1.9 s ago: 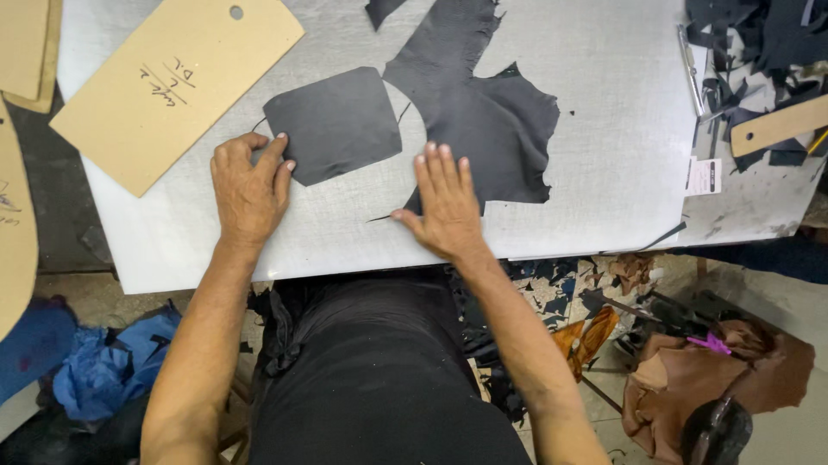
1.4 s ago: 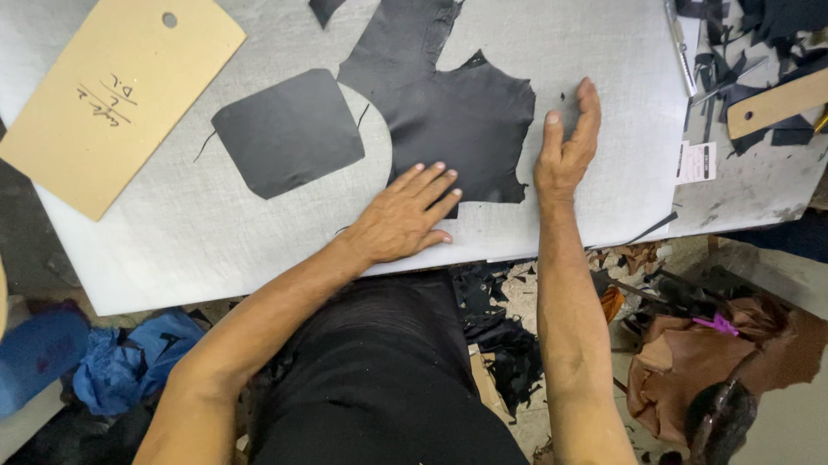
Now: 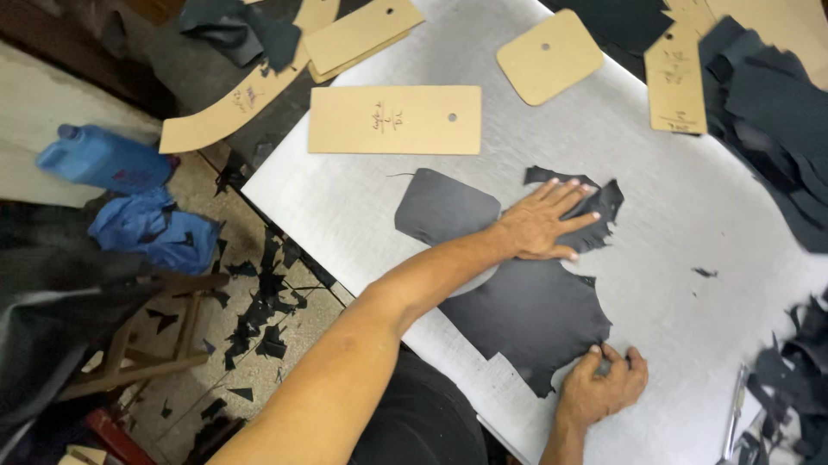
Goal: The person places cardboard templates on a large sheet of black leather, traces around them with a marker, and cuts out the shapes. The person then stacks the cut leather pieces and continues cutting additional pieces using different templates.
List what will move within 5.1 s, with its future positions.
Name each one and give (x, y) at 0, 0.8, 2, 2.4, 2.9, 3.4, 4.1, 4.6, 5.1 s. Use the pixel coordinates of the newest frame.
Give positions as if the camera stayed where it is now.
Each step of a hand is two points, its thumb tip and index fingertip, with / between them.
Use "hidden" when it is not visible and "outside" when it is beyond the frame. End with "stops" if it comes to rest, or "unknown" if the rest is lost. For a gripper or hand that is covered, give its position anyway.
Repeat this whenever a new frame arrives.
narrow cardboard template marked DXL: (675, 80) (675, 80) (599, 183) (522, 299) (521, 292) (521, 321) (516, 295) (519, 308) (541, 326)
left hand: (580, 260)/(601, 212) (595, 267)/(613, 220) (534, 197)/(568, 183) (468, 338)/(492, 320) (479, 343)/(497, 314) (478, 369)/(495, 344) (466, 337)/(488, 318) (450, 341)/(479, 324) (466, 345)/(503, 322)
right hand: (596, 351)/(601, 353) (600, 371)/(612, 375) (597, 361)/(609, 370) (594, 355)/(606, 361) (601, 357)/(611, 358) (597, 358)/(602, 357) stops

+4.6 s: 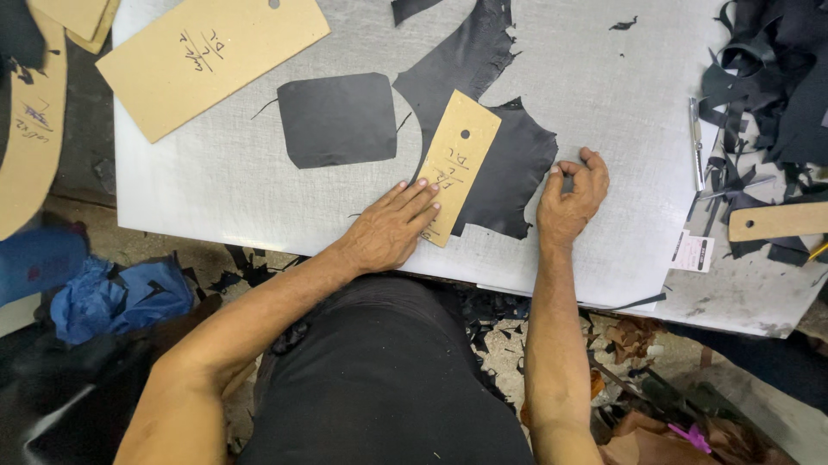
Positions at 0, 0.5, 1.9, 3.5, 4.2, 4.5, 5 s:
narrow cardboard template marked DXL: (455, 168) (484, 173) (406, 116) (367, 109) stops
rectangular cardboard template with one blank side: outside outside outside hidden (457, 195) (482, 168) (478, 169)
left hand: (416, 235)/(434, 204) (433, 230)/(454, 189) (396, 175)/(383, 167) unknown
right hand: (556, 171)/(560, 169) (558, 174)/(561, 172) (543, 167)/(580, 147) (585, 170)/(594, 163) (556, 187)/(561, 178) (519, 204)/(526, 180) (517, 205)/(525, 179)

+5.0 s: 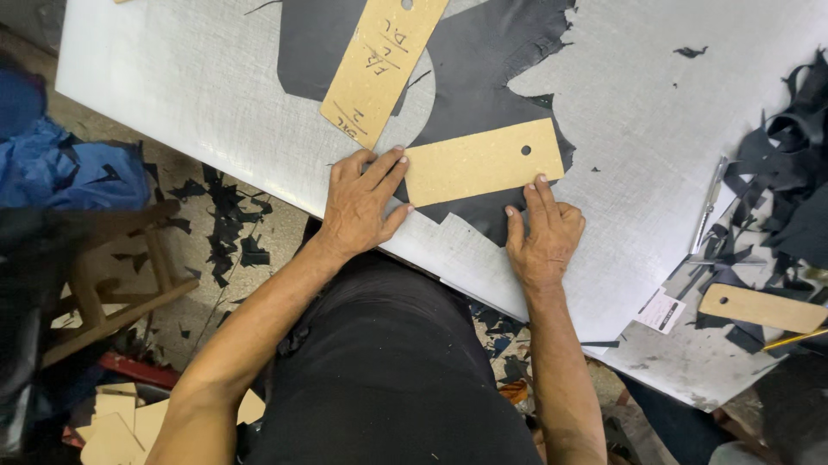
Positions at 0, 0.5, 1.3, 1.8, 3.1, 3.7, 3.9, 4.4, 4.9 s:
rectangular cardboard template with one blank side: (484, 161) (469, 178) stops
silver utility knife: (709, 204) (709, 204) (709, 204) (709, 204) (709, 204) (717, 191) (701, 209) (417, 148) (573, 165)
left hand: (408, 212)/(403, 161) (390, 177)/(375, 169) (403, 171)/(397, 157) (372, 174)/(369, 158) (392, 199)/(393, 149) (422, 323)/(442, 301) (442, 305)/(463, 262) (464, 267)/(460, 198) (451, 265)/(456, 200)
right hand: (511, 211)/(528, 187) (572, 157)/(579, 161) (565, 164)/(569, 173) (549, 215)/(554, 222) (560, 219)/(568, 203) (708, 211)/(725, 194) (689, 220)/(702, 203) (443, 159)/(427, 139) (582, 175)/(571, 160)

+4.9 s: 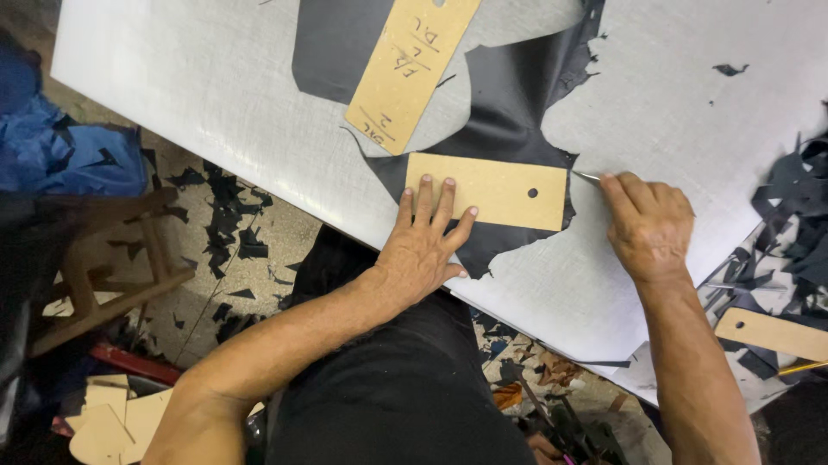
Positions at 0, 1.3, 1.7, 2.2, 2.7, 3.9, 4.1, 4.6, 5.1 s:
silver utility knife: (598, 180) (414, 198) (412, 245) hidden hidden (588, 245) (539, 207) outside outside
black leather rectangle: hidden hidden hidden hidden hidden (494, 210) (476, 197) outside outside
left hand: (463, 275)/(471, 208) (483, 171)/(493, 170) (488, 179)/(498, 184) (432, 207)/(509, 183) (426, 191)/(494, 183) (387, 114)/(418, 79) (428, 252)/(484, 164) outside outside
right hand: (605, 190)/(594, 173) (415, 213)/(424, 197) (410, 245)/(417, 232) (443, 248)/(430, 224) (471, 247)/(460, 223) (565, 246)/(576, 244) (521, 202)/(548, 172) outside outside

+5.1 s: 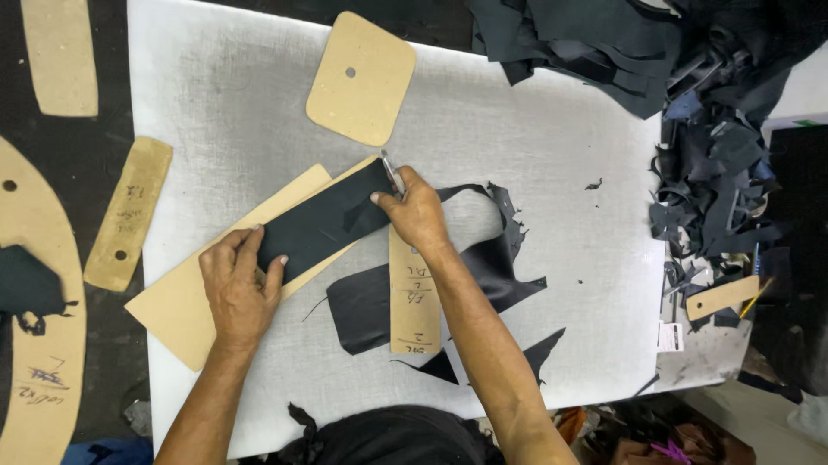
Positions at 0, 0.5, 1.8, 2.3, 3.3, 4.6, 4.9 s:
silver utility knife: (392, 177) (419, 177) (556, 212) (562, 199) (561, 196) (548, 195) (549, 187)
black leather rectangle: (326, 222) (339, 214) (485, 168) stops
black leather rectangle: hidden outside (424, 9) (343, 207) (395, 246) (413, 285) (412, 281)
left hand: (284, 259)/(261, 227) (294, 240)/(271, 213) (403, 33)/outside (261, 281)/(279, 260) (421, 326)/(425, 312) (411, 224)/(417, 205) (493, 206)/(497, 158)
right hand: (375, 196)/(391, 184) (395, 185)/(401, 177) (562, 204)/(565, 203) (564, 199)/(565, 198) (564, 196)/(566, 196) (554, 195)/(554, 180) (552, 178)/(546, 167)

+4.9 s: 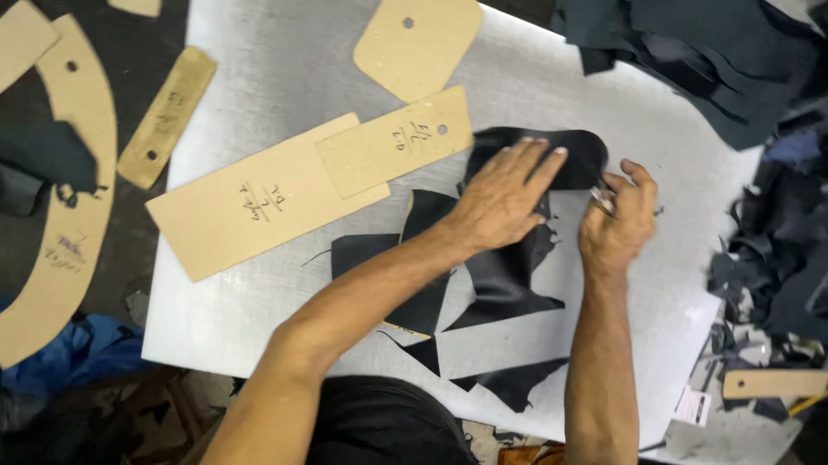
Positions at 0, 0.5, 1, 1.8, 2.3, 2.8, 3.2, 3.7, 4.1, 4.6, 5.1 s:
irregular black leather sheet: (505, 274) (505, 274) (505, 274) (505, 274) (505, 274) (505, 274) (505, 274) (505, 274) (505, 274) (505, 274) (466, 329)
rounded black leather piece: (365, 256) (365, 256) (365, 256) (365, 256) (365, 256) (365, 256) (365, 256) (365, 256) (365, 256) (386, 291) hidden
narrow cardboard template marked DXL: (420, 265) (420, 265) (412, 267) (410, 193) (399, 159) (557, 205) (692, 185) stops
rectangular cardboard template with one blank side: (395, 142) (395, 142) (399, 145) (398, 148) (395, 142) (566, 189) (699, 175) stops
silver utility knife: (603, 201) (478, 84) (449, 219) (520, 259) (598, 272) (586, 277) (575, 273) (583, 257) (513, 356) (495, 324) (467, 358)
black leather rectangle: (541, 158) (420, 140) (404, 143) (396, 145) (398, 142) (560, 193) (697, 175) stops
black leather rectangle: (423, 262) (423, 262) (422, 262) (416, 181) (402, 152) (555, 198) (697, 177) stops
small triangular leather scrap: (424, 353) (424, 353) (424, 353) (424, 353) (424, 353) (424, 353) (424, 353) (424, 353) (450, 361) hidden hidden
jagged black leather offcut: (515, 384) (515, 384) (515, 384) (515, 384) (515, 384) (515, 384) (515, 384) (515, 384) (494, 383) hidden hidden
left hand: (532, 206)/(551, 153) (360, 158)/(347, 143) (344, 169)/(340, 143) (420, 159)/(416, 125) (401, 158)/(390, 108) (549, 189)/(565, 172) (631, 169)/(621, 158) (304, 331)/(305, 318) (436, 343)/(437, 343) (349, 263)/(327, 261) (420, 115)/(407, 129)
right hand: (610, 193)/(606, 178) (480, 99)/(484, 87) (454, 217)/(449, 191) (493, 250)/(497, 232) (598, 270)/(600, 271) (594, 272)/(596, 276) (584, 270)/(588, 271) (582, 261)/(591, 256) (516, 360)/(523, 353) (520, 330)/(513, 308) (468, 355)/(460, 348)

